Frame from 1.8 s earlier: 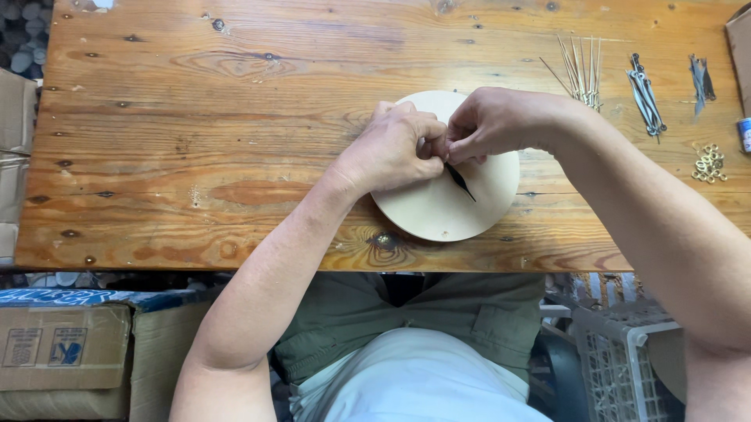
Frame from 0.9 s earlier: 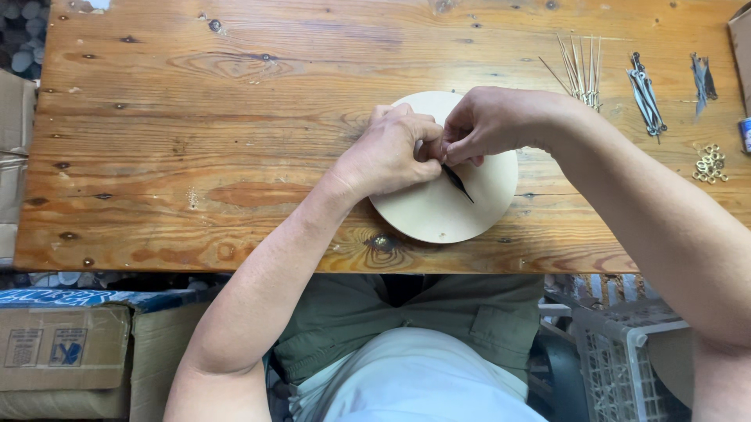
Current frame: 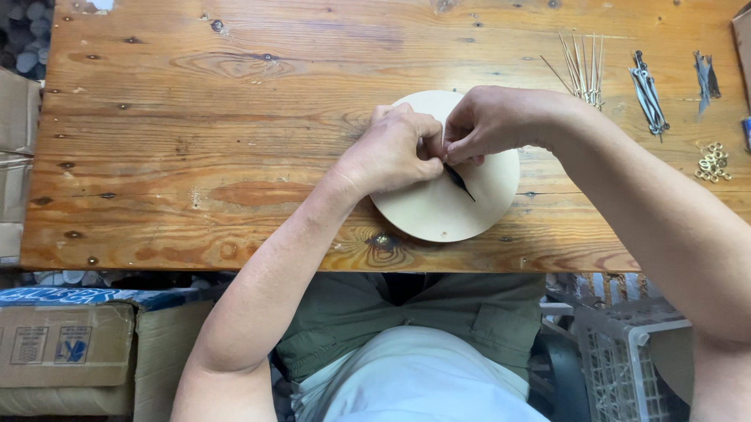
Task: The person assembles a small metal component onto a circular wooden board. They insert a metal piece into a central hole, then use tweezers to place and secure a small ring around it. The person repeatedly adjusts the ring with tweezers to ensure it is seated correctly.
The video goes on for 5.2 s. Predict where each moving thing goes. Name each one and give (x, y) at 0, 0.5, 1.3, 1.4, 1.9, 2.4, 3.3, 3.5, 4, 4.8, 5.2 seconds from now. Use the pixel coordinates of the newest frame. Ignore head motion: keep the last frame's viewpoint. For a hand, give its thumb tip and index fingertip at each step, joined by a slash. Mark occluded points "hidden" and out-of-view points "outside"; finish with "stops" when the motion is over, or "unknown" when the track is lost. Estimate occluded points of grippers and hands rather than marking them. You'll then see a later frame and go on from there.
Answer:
right hand: (445, 159)/(462, 164) (443, 161)/(457, 163) (443, 160)/(457, 163) (441, 159)/(456, 162) (444, 158)/(457, 165) (441, 159)/(455, 164) (449, 156)/(455, 164) (454, 156)/(453, 166) (455, 155)/(455, 161) (442, 195)/(458, 173) (453, 188)/(465, 182)

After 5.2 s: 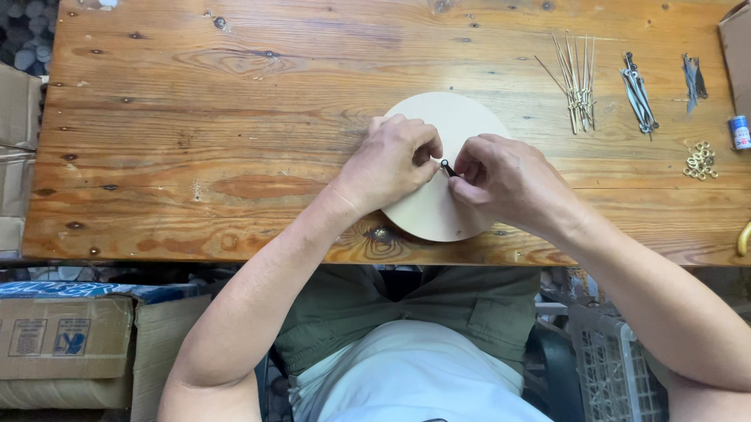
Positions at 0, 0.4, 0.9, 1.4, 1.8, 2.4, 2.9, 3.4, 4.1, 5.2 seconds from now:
black metal clock hand: (455, 176) (460, 172) (465, 164) (466, 156) (479, 157) (468, 156) (469, 157) (470, 155) (462, 154) (465, 161)
left hand: (434, 170)/(436, 161) (434, 169)/(440, 164) (435, 169)/(441, 164) (437, 185)/(423, 151) (439, 195)/(419, 165) (431, 164)/(429, 157) (440, 159)/(441, 154) (441, 159)/(441, 155) (440, 158)/(439, 156) (443, 158)/(426, 139)
right hand: (449, 182)/(461, 176) (457, 178)/(467, 172) (458, 172)/(460, 160) (456, 165)/(456, 155) (469, 167)/(465, 155) (458, 162)/(453, 153) (459, 167)/(455, 153) (457, 162)/(456, 153) (458, 150)/(457, 150) (449, 153)/(454, 150)

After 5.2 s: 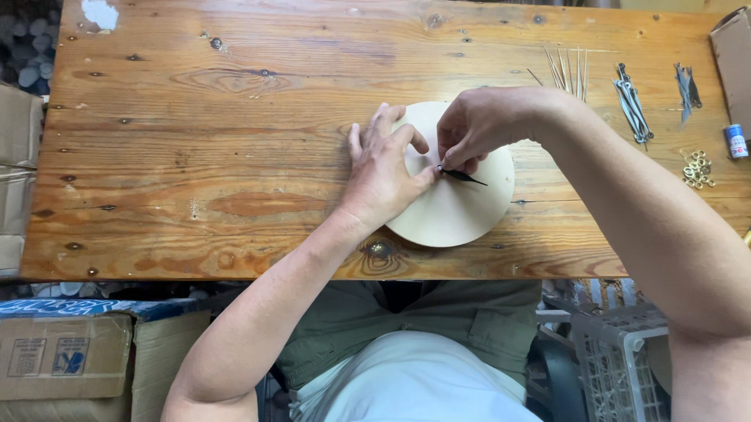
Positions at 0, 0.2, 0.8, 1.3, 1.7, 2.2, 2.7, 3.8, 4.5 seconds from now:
left hand: (438, 173)/(422, 155) (438, 172)/(424, 151) (434, 172)/(427, 124) (434, 171)/(431, 132) (433, 171)/(431, 131) (434, 171)/(428, 125) (431, 172)/(424, 117) stops

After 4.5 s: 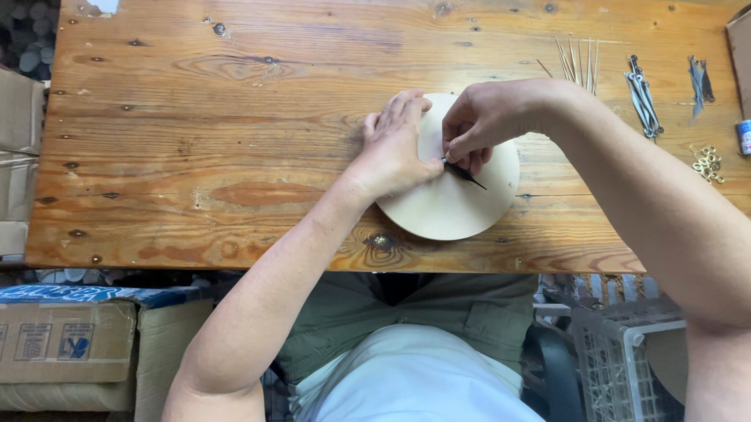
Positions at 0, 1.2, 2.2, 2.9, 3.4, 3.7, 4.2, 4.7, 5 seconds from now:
black metal clock hand: (462, 173) (462, 173) (461, 173) (463, 175) (443, 189) (441, 189) (434, 186) (458, 145) (456, 143)
left hand: (442, 164)/(429, 107) (439, 165)/(433, 107) (439, 165)/(434, 105) (441, 164)/(428, 107) (438, 169)/(432, 116) (437, 170)/(435, 123) (433, 159)/(437, 128) (444, 148)/(445, 137) (443, 150)/(443, 144)
right hand: (450, 158)/(454, 166) (449, 154)/(455, 164) (448, 154)/(456, 165) (453, 157)/(459, 163) (462, 169)/(457, 171) (462, 172)/(452, 165) (460, 176)/(454, 171) (451, 156)/(450, 141) (456, 151)/(449, 139)

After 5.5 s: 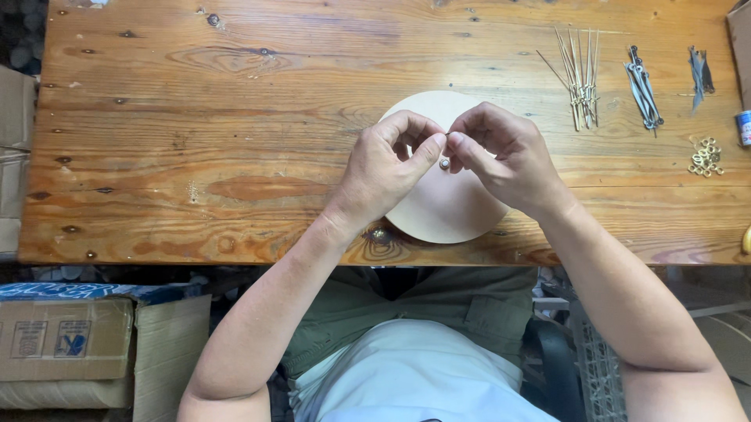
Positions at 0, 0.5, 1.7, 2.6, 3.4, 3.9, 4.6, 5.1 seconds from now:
black metal clock hand: (453, 136) (459, 139) (475, 162) (476, 163) (470, 163) (478, 176) stops
left hand: (444, 141)/(444, 138) (450, 138)/(449, 139) (463, 169)/(469, 156) (459, 165)/(465, 153) (460, 166)/(463, 158) (453, 169)/(461, 167) (446, 171)/(449, 174) (450, 177)/(455, 175)
right hand: (450, 138)/(447, 139) (457, 146)/(454, 138) (471, 158)/(480, 159) (467, 162)/(472, 154) (465, 168)/(466, 163) stops

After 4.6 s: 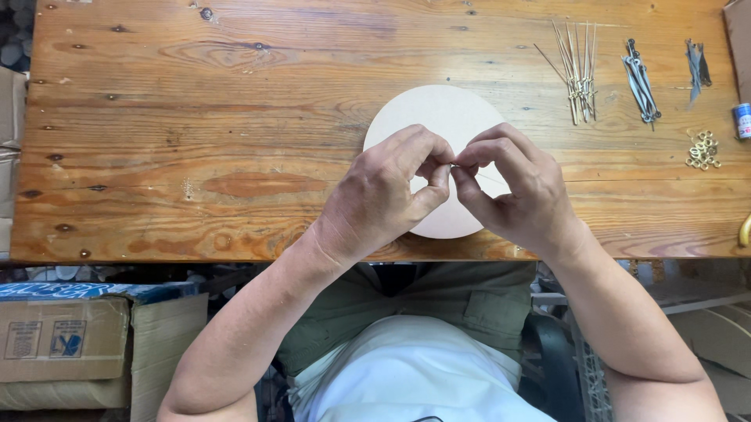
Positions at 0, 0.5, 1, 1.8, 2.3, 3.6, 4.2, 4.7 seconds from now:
black metal clock hand: (475, 173) (478, 173) (478, 179) (468, 154) (470, 155) (464, 160) (464, 158) (450, 158)
left hand: (443, 166)/(447, 169) (447, 172)/(453, 170) (446, 175)/(450, 175) (455, 149)/(449, 154) (427, 152)/(427, 144) (433, 167)/(435, 167) (432, 180)/(439, 162) (431, 178)/(436, 161)

